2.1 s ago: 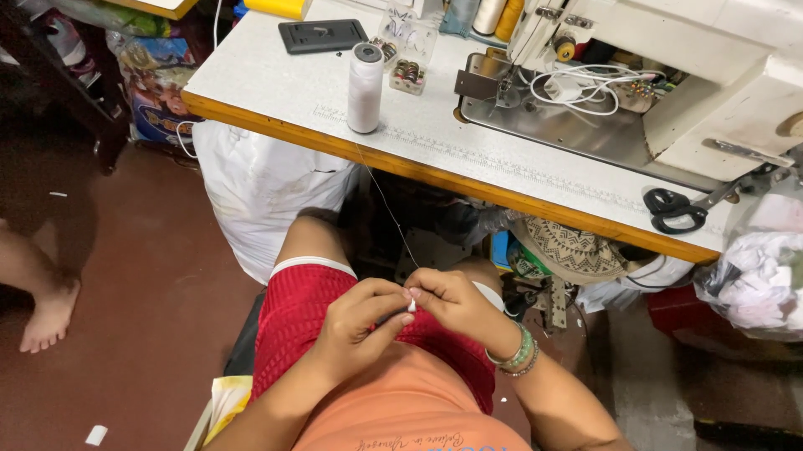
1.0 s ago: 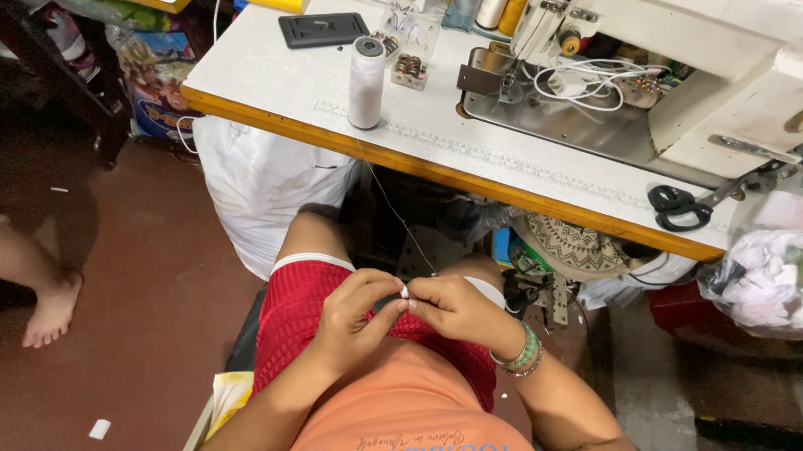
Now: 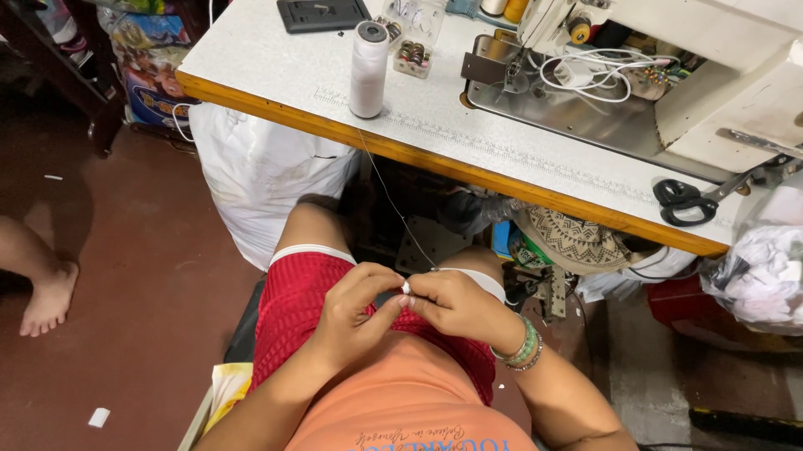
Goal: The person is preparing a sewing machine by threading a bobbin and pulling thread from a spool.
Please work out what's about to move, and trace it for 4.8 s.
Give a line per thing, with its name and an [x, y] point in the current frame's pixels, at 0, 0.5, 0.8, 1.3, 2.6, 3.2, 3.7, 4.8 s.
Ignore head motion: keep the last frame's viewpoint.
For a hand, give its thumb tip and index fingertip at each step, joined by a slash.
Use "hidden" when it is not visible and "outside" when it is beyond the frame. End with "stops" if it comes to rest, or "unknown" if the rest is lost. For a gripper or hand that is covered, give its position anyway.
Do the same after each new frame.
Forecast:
small metal bobbin: [406, 287] [406, 288] [405, 288] [406, 288] [403, 287] [403, 286] [398, 279] [393, 275]
right hand: [403, 301]/[418, 309] [403, 301]/[415, 309] [406, 301]/[410, 308] [406, 301]/[405, 305] [410, 300]/[399, 295] [411, 298]/[398, 294] [402, 281]/[404, 292] [401, 306]/[412, 313]

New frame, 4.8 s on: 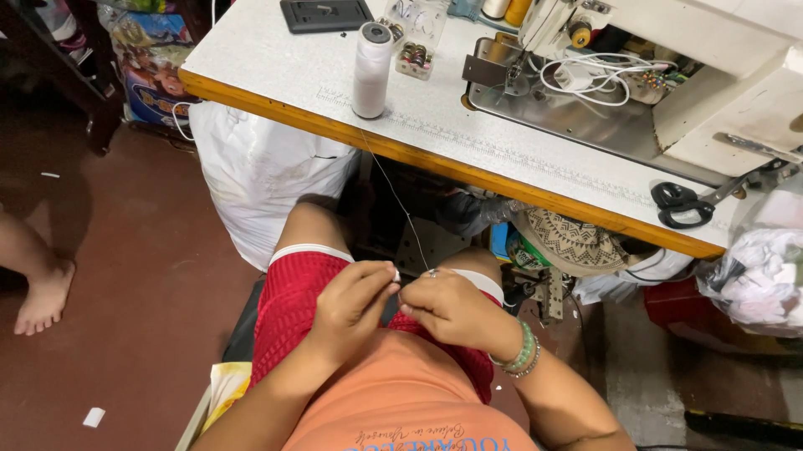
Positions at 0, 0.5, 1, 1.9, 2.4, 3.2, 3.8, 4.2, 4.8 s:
small metal bobbin: [397, 276] [396, 273] [397, 279] [408, 292] [416, 306] [408, 298] [407, 296] [406, 294] [414, 300]
left hand: [399, 286]/[399, 277] [398, 287]/[398, 277] [397, 291]/[401, 281] [404, 305]/[406, 292] [411, 315]/[414, 307] [407, 305]/[412, 296] [407, 304]/[410, 295] [403, 301]/[408, 292] [413, 305]/[416, 299]
right hand: [404, 307]/[414, 313] [401, 311]/[415, 318] [405, 307]/[419, 314] [417, 292]/[414, 301] [411, 288]/[414, 300] [405, 287]/[418, 302] [406, 289]/[421, 302] [406, 290]/[421, 303] [411, 285]/[414, 295]

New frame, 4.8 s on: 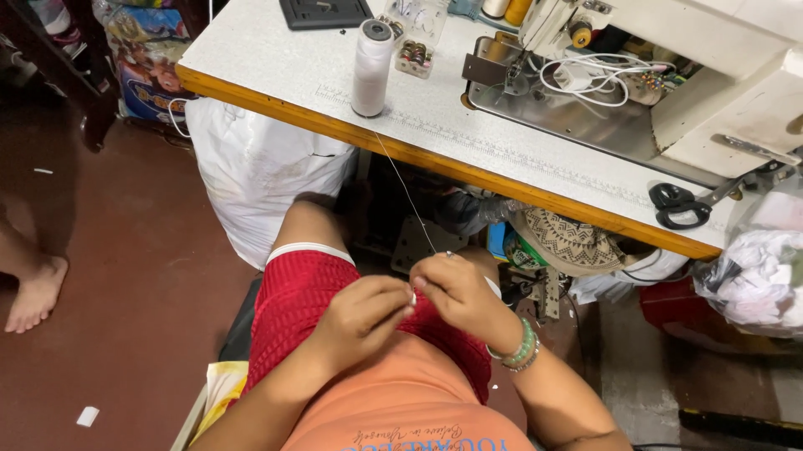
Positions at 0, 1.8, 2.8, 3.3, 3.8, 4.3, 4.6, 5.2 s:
white thread spool: [371, 68] [393, 94] [735, 185] [710, 168] [634, 139] [640, 131] [640, 131] [654, 137]
small metal bobbin: [413, 298] hidden hidden hidden hidden [218, 207] [380, 223] [535, 244]
left hand: [412, 303]/[414, 297] [102, 441]/[130, 421] unknown
right hand: [410, 284]/[413, 294] [394, 86]/[388, 77] [773, 178]/[782, 161] [727, 157]/[746, 124] [642, 134]/[640, 94] [518, 173]/[509, 151] [691, 92]/[733, 59] [659, 128]/[681, 99]

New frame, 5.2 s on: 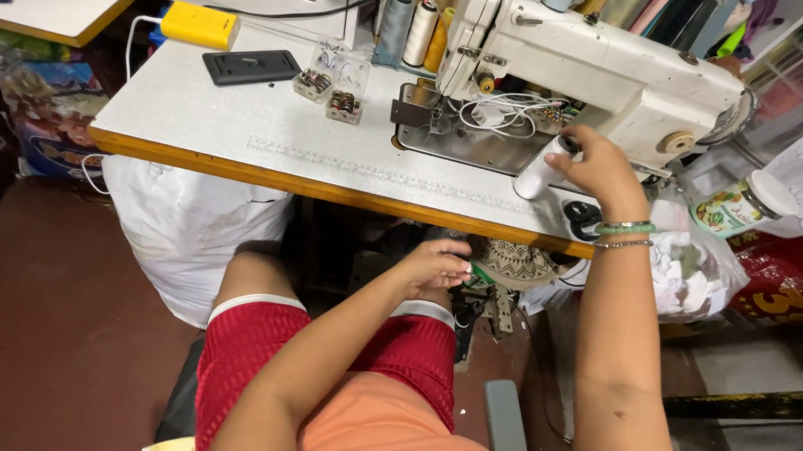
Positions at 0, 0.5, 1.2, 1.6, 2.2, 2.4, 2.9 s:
white thread spool: [546, 167] [544, 180] [575, 150] [580, 146] [540, 158] [538, 158] [548, 154]
small metal bobbin: [467, 268] [348, 201] [149, 227] [73, 255] [8, 299] [26, 298] [156, 285]
left hand: [468, 267]/[466, 251] [342, 204]/[344, 194] [145, 227]/[144, 224] [66, 257]/[63, 257] [0, 300]/outside [24, 302]/[9, 311] [163, 292]/[159, 275]
right hand: [548, 159]/[563, 133] [572, 171]/[564, 144] [613, 137]/[611, 116] [620, 125]/[619, 114] [545, 137]/[548, 124] [545, 139]/[547, 125] [504, 188]/[508, 151]

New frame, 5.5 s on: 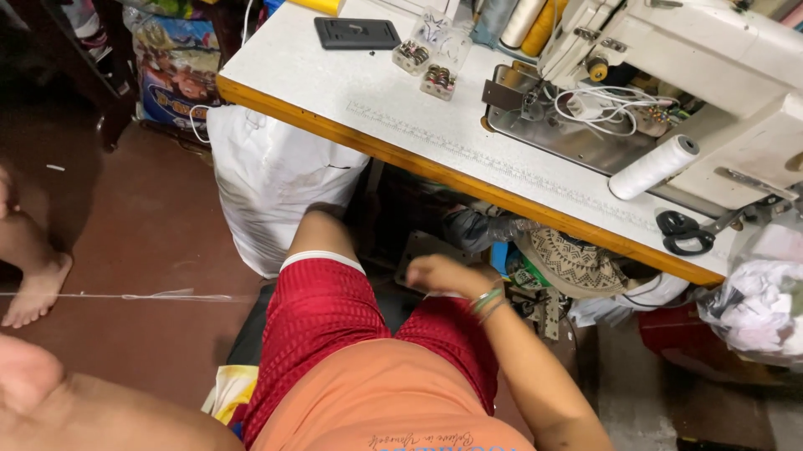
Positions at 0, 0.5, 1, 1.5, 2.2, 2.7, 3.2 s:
small metal bobbin: hidden hidden [303, 216] [372, 235] [397, 230] [329, 199] [305, 195]
right hand: [415, 268]/[411, 271] [493, 253]/[489, 246] [443, 247]/[431, 232] [405, 270]/[395, 245] [381, 275]/[378, 260] [389, 276]/[388, 280] [390, 284]/[391, 281]

